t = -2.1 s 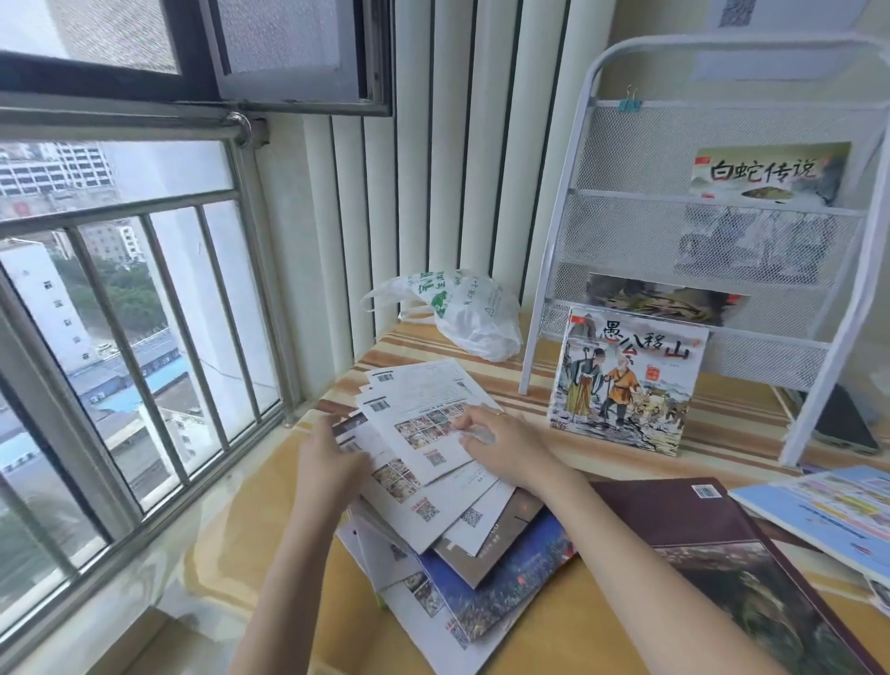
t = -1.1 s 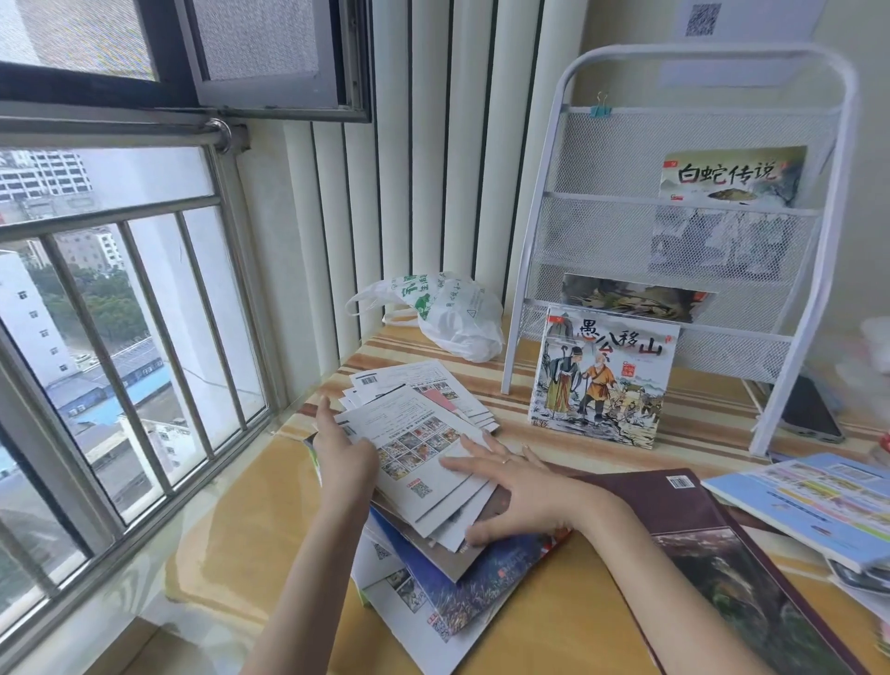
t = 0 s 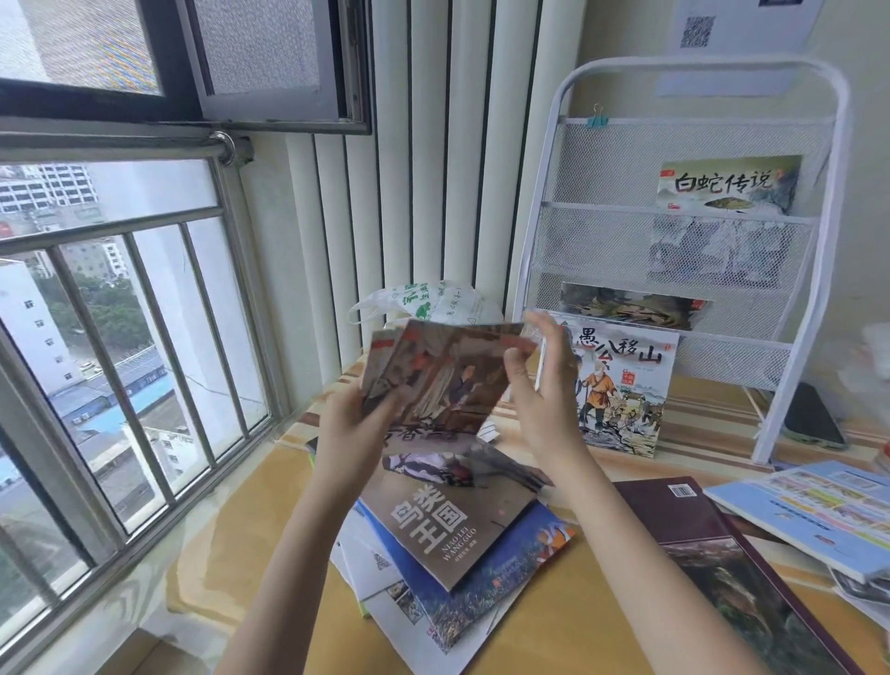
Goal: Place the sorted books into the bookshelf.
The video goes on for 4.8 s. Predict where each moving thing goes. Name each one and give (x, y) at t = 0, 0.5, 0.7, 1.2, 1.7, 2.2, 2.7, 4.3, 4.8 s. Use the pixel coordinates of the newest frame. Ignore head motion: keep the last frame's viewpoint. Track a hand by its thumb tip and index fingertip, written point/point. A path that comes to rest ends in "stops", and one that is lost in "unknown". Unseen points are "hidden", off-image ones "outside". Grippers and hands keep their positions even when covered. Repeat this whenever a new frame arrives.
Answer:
stack of small picture books with brown bedroom cover (黄香温席): (448, 379) (458, 414) (464, 411) (531, 435) (628, 365) (611, 374) (630, 385) stops
stack of small picture books with water jar cover (司马光砸缸): (412, 393) (412, 393) (412, 393) (412, 393) (412, 393) (412, 393) (412, 393) (435, 391) (456, 333)
left hand: (407, 388)/(413, 397) (441, 399)/(437, 380) (429, 394)/(431, 384) (408, 438)/(366, 407) (573, 389)/(544, 345) (567, 416)/(531, 378) (447, 407)/(438, 384) (469, 444)/(445, 423) (413, 388)/(434, 405)
right hand: (509, 342)/(514, 318) (490, 372)/(513, 348) (499, 373)/(504, 370) (558, 382)/(565, 380) (658, 340)/(673, 353) (618, 385)/(677, 367) (493, 421)/(497, 403) (476, 404)/(474, 403) (510, 340)/(505, 338)

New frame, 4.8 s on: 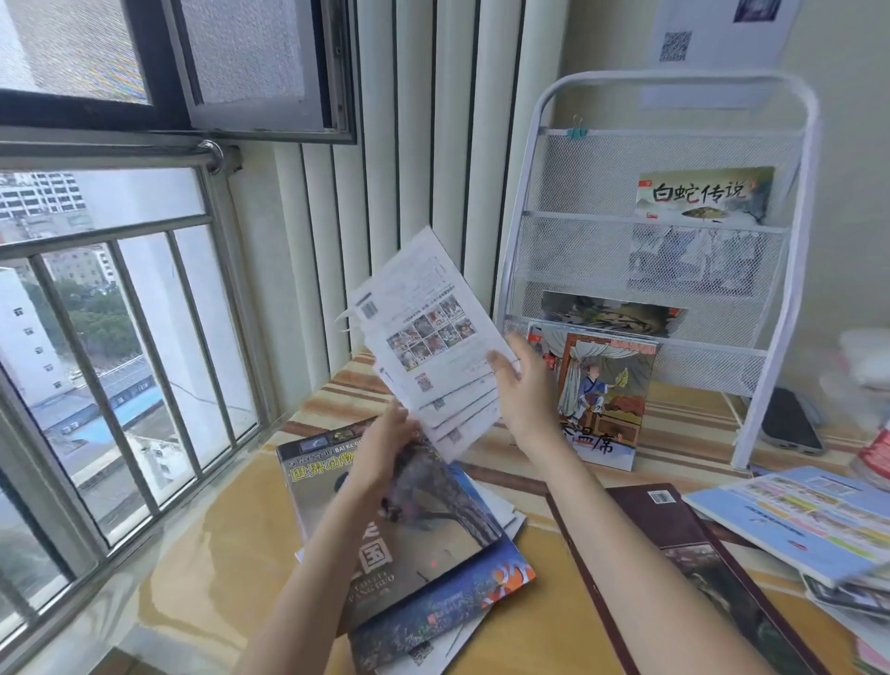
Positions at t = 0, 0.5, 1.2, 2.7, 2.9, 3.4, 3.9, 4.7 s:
stack of small picture books with water jar cover (司马光砸缸): (428, 341) (433, 439) (478, 388) (488, 419) (502, 418) (583, 384) (578, 394) (563, 389)
left hand: (392, 396)/(415, 412) (400, 449)/(404, 443) (413, 402)/(425, 399) (461, 428)/(461, 421) (481, 435)/(483, 431) (555, 395)/(529, 376) (549, 412)/(522, 391) (526, 412)/(498, 381)
right hand: (488, 348)/(484, 345) (519, 416)/(486, 399) (539, 380)/(543, 371) (524, 396)/(530, 382) (527, 421)/(532, 413) (614, 385)/(662, 361) (604, 416)/(641, 402) (608, 428)/(626, 402)

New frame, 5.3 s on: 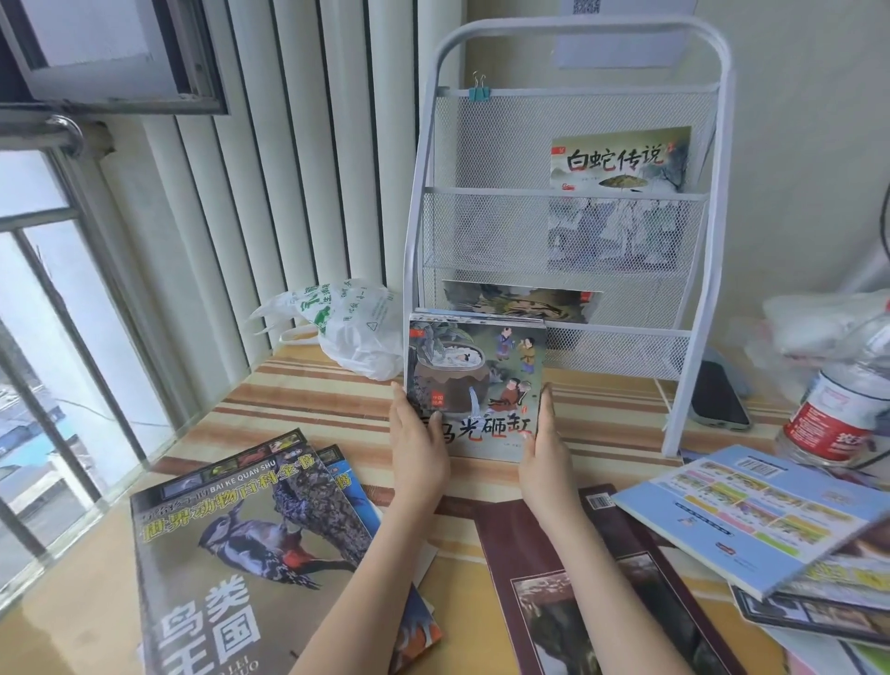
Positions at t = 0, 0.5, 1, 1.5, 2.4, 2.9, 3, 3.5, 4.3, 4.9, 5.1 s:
light blue idiom book (成语接龙): (744, 515) (744, 515) (770, 524) (689, 514) outside outside stops
bird book with woodpecker cover (鸟类王国): (253, 557) (253, 557) (253, 557) (253, 557) (253, 557) (253, 557) (246, 575) (307, 525) (334, 513) (393, 506) (416, 536)
left hand: (432, 414)/(395, 386) (451, 432)/(439, 380) (618, 538)/(619, 485) (627, 539)/(568, 447) (485, 543)/(445, 521) (401, 551)/(384, 505) (377, 546)/(375, 523) (212, 529)/(168, 510) (238, 491)/(237, 499) (327, 464)/(328, 460) (363, 485)/(360, 485)
right hand: (524, 433)/(548, 387) (574, 452)/(565, 404) (707, 562)/(688, 504) (694, 504)/(669, 478) (538, 527)/(539, 491) (316, 503)/(353, 473) (291, 512)/(352, 489) (341, 494)/(383, 468) (386, 467)/(404, 432) (509, 492)/(503, 467) (532, 494)/(527, 473)

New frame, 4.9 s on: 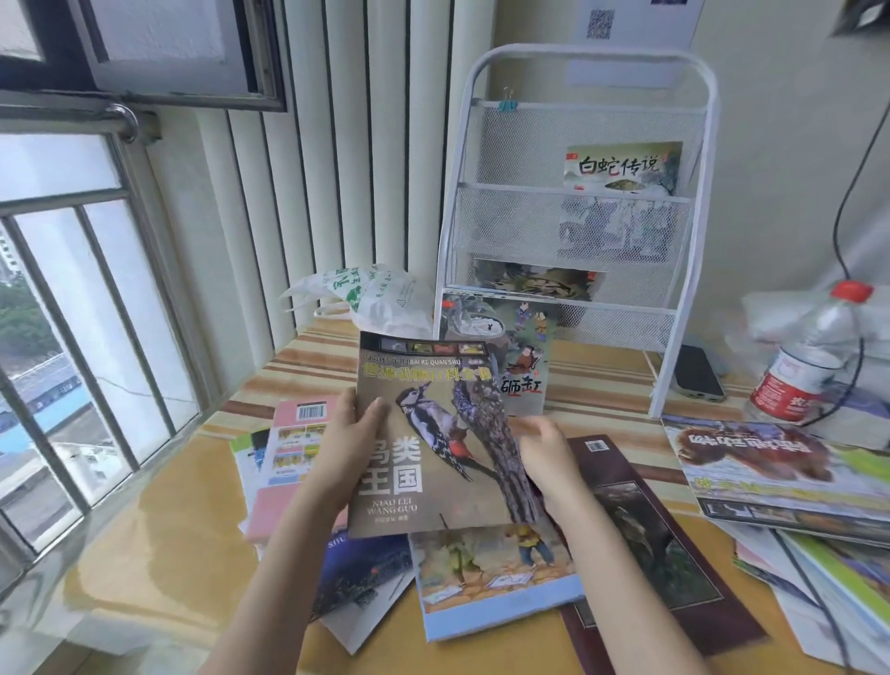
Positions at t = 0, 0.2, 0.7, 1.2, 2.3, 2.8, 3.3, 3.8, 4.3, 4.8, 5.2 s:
bird book with woodpecker cover (鸟类王国): (434, 434) (451, 457) (465, 467) (474, 473) (493, 419) (573, 415) (586, 426) (623, 510) (679, 638) stops
reptile book with maroon back (爬行动物): (640, 550) (640, 550) (611, 556) (636, 515) (539, 511) (610, 528) (623, 533) (686, 558) stops
land animal book with camel cover (陆地动物): (776, 470) (776, 470) (776, 470) (776, 470) (776, 470) (832, 490) (733, 434) (684, 424) (713, 490) (597, 492) (605, 509)
left hand: (382, 398)/(383, 396) (409, 418)/(405, 419) (422, 430)/(415, 429) (423, 437)/(418, 404) (466, 457)/(451, 438) (545, 464)/(532, 408) (547, 473)/(540, 440) (571, 430)/(566, 420) (609, 527)/(633, 522) (579, 534)/(578, 535) (652, 614)/(643, 504)
right hand: (524, 433)/(518, 416) (542, 435)/(538, 420) (564, 453)/(595, 445) (625, 382)/(633, 393) (598, 486)/(588, 493) (719, 503)/(708, 451) (730, 455)/(704, 431) (777, 405)/(781, 390) (738, 441)/(690, 440) (632, 479)/(639, 449) (619, 493)/(628, 448)

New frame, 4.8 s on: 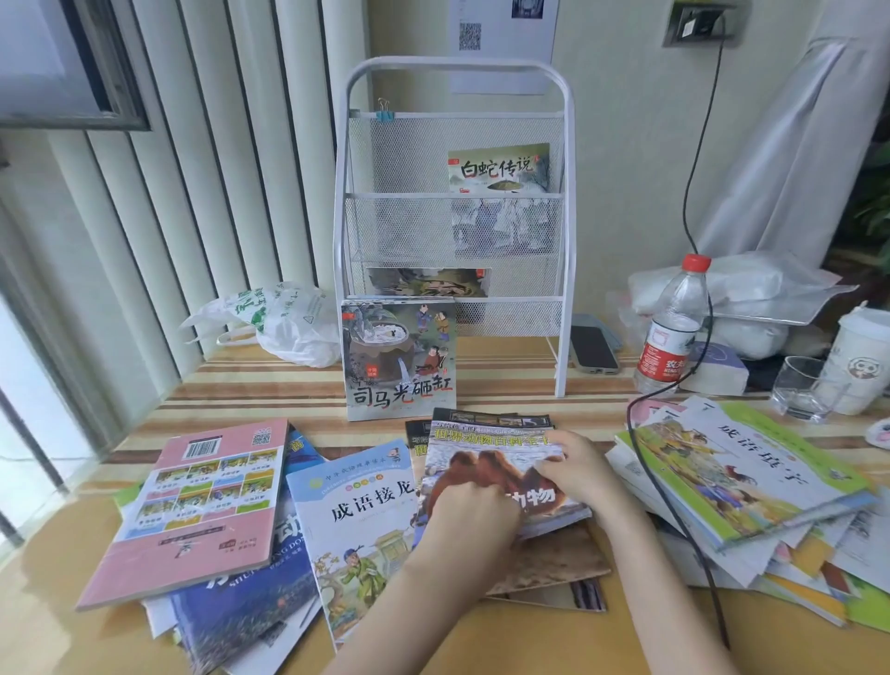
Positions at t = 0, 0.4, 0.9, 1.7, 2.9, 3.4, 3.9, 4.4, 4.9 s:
bird book with woodpecker cover (鸟类王国): (577, 596) (577, 596) (577, 596) (570, 621) hidden hidden hidden hidden hidden
reptile book with maroon back (爬行动物): (549, 560) (549, 560) (549, 560) (521, 420) hidden hidden hidden hidden hidden
land animal book with camel cover (陆地动物): (494, 476) (503, 492) (494, 497) (505, 517) (526, 398) (527, 375) (511, 373) (512, 374) (526, 459)
left hand: (486, 520)/(489, 520) (557, 580)/(543, 480) (568, 538)/(526, 476) (469, 448)/(450, 458) (512, 344)/(451, 318) (496, 364)/(484, 363) (479, 351)/(457, 371) (481, 352)/(464, 368) (493, 421)/(458, 407)
right hand: (538, 458)/(544, 428) (528, 473)/(534, 429) (576, 440)/(567, 412) (551, 476)/(554, 445) (576, 367)/(584, 346) (567, 361)/(572, 362) (546, 347)/(552, 363) (555, 356)/(567, 358) (570, 423)/(586, 393)

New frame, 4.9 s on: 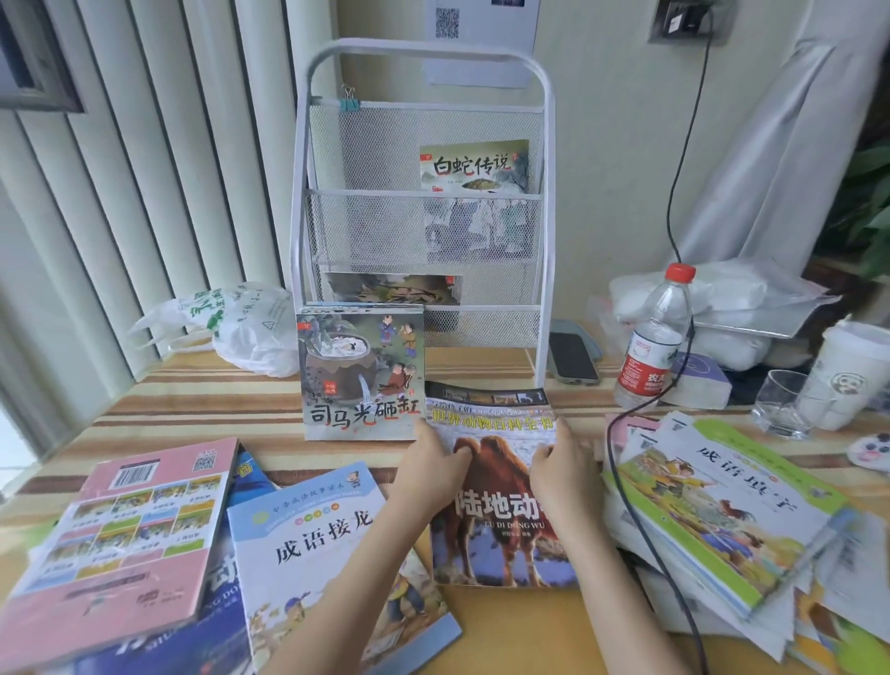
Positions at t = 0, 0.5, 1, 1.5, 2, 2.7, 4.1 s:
light blue idiom book (成语接龙): (334, 573) (334, 573) (347, 590) (344, 598) (324, 580) outside outside
land animal book with camel cover (陆地动物): (498, 484) (508, 532) (535, 526) stops
pink idiom book (成语故事): (125, 548) (125, 548) (125, 548) (125, 548) (129, 538) (85, 525) (344, 562)
left hand: (463, 443)/(427, 425) (483, 484)/(433, 488) (334, 465)/(325, 461) (312, 481)/(295, 477) (249, 509)/(205, 487) (163, 472)/(195, 450) (297, 558)/(275, 501)
right hand: (546, 443)/(564, 410) (545, 495)/(556, 481) (405, 486)/(418, 453) (366, 495)/(380, 479) (396, 474)/(409, 448) (267, 516)/(267, 435) (373, 549)/(401, 553)

